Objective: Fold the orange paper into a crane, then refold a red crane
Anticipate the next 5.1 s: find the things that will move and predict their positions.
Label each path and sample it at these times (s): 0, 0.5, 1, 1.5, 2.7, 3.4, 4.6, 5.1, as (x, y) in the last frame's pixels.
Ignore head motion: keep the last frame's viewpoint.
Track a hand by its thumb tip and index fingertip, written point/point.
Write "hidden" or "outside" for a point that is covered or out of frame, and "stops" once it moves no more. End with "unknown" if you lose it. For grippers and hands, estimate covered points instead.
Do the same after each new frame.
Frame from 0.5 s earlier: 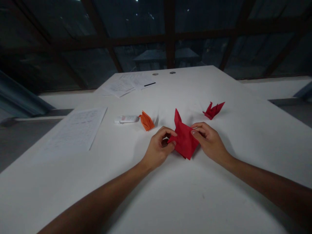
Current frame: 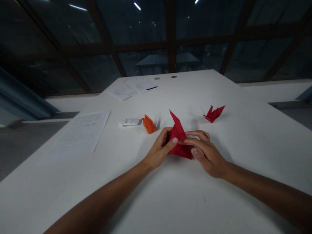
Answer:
red origami paper sheet: (180, 138) (184, 145) (185, 147) (185, 142) stops
left hand: (179, 140)/(178, 134) (184, 146)/(183, 138) (181, 144)/(177, 130) (188, 151)/(181, 151) (181, 141)/(177, 151) (180, 141)/(175, 151) (179, 142)/(176, 152) (176, 144)/(179, 129)
right hand: (192, 150)/(182, 144) (193, 138)/(188, 135) (191, 140)/(186, 130) (191, 143)/(192, 143) (190, 142)/(186, 136) (190, 139)/(196, 134) (189, 141)/(193, 147) (191, 142)/(197, 150)

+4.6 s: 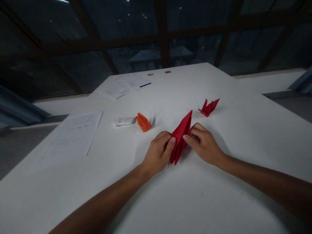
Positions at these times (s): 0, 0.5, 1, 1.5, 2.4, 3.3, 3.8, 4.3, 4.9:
red origami paper sheet: (180, 138) (179, 140) (178, 144) (177, 144) (177, 145) (179, 138) (177, 136) (173, 136) (181, 137)
left hand: (174, 139)/(171, 149) (172, 141)/(173, 126) (174, 144)/(174, 129) (171, 143)/(170, 130) (162, 141)/(165, 129) (166, 134)/(171, 132) (170, 137)/(165, 125) (170, 137)/(175, 133) (173, 137)/(174, 136)
right hand: (184, 136)/(189, 143) (187, 138)/(193, 145) (185, 142)/(192, 150) (187, 142)/(193, 149) (191, 136)/(196, 142) (193, 132)/(185, 130) (185, 136)/(182, 132) (184, 159)/(175, 149) (187, 136)/(188, 123)

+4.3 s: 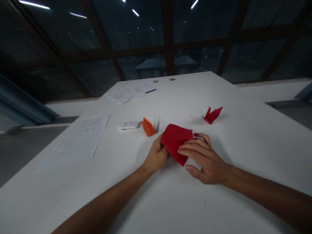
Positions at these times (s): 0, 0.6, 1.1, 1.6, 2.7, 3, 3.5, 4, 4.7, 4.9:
red origami paper sheet: (176, 142) (184, 143) (185, 139) (186, 140) (181, 144) (181, 145) (180, 147) (183, 141) (179, 136) (177, 136)
left hand: (173, 143)/(179, 138) (176, 142)/(177, 142) (168, 135)/(168, 132) (178, 144)/(179, 145) (175, 138)/(175, 141) (176, 138)/(177, 139) (174, 137)/(176, 132) (177, 151)/(176, 134) (165, 130)/(170, 132) (164, 130)/(166, 129)
right hand: (187, 166)/(179, 155) (190, 142)/(192, 130) (196, 139)/(196, 139) (193, 145)/(192, 143) (190, 143)/(191, 144) (189, 142)/(185, 140) (190, 141)/(194, 147) (193, 135)/(195, 139) (197, 130)/(194, 138) (195, 133)/(196, 143)

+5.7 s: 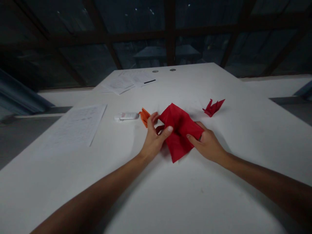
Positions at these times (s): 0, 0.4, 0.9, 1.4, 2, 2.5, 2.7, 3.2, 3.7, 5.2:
red origami paper sheet: (179, 131) (176, 132) (173, 132) (179, 135) (182, 130) (180, 127) (179, 126) (176, 122) (179, 112) (188, 123)
right hand: (188, 135)/(187, 128) (194, 127)/(198, 117) (192, 128)/(192, 118) (194, 131)/(189, 124) (197, 120)/(196, 115) (194, 126)/(194, 118) (198, 122)/(201, 109) (195, 128)/(195, 120) (200, 118)/(202, 120) (192, 128)/(192, 125)

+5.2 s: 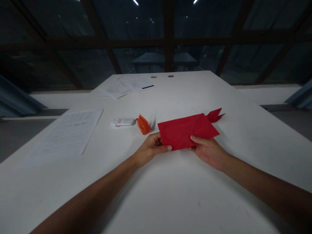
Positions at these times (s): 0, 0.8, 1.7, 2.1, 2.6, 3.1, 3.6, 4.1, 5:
red origami paper sheet: (187, 131) (180, 146) (172, 152) (171, 142) (177, 136) (179, 141) (174, 142) (168, 140) (164, 139)
left hand: (172, 146)/(176, 138) (173, 140)/(172, 140) (171, 137)/(168, 132) (162, 127)/(163, 126) (172, 143)/(167, 125) (160, 145)/(167, 135) (182, 159)/(182, 150) (174, 155)/(179, 140) (177, 150)/(179, 150)
right hand: (190, 136)/(190, 133) (185, 144)/(183, 138) (188, 153)/(179, 147) (185, 150)/(181, 140) (189, 140)/(193, 145) (195, 133)/(197, 124) (197, 142)/(188, 142) (189, 143)/(189, 146) (188, 149)/(180, 143)

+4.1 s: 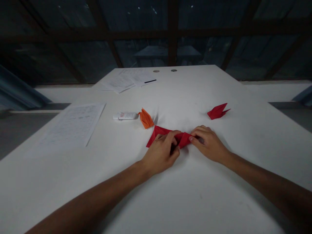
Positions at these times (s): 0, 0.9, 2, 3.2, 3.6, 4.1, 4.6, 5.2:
red origami paper sheet: (170, 135) (166, 133) (179, 135) (179, 128) (182, 132) (185, 138) (186, 136) (187, 133)
left hand: (176, 149)/(182, 134) (179, 145)/(181, 144) (165, 129)/(168, 126) (174, 137)/(175, 130) (176, 139)/(176, 131) (178, 138)/(176, 129) (176, 133)/(173, 128) (176, 138)/(174, 130)
right hand: (191, 138)/(191, 141) (190, 143)/(182, 138) (197, 137)/(189, 133) (188, 143)/(190, 147) (188, 137)/(189, 127) (187, 137)/(189, 141) (190, 131)/(195, 140) (191, 132)/(191, 140)

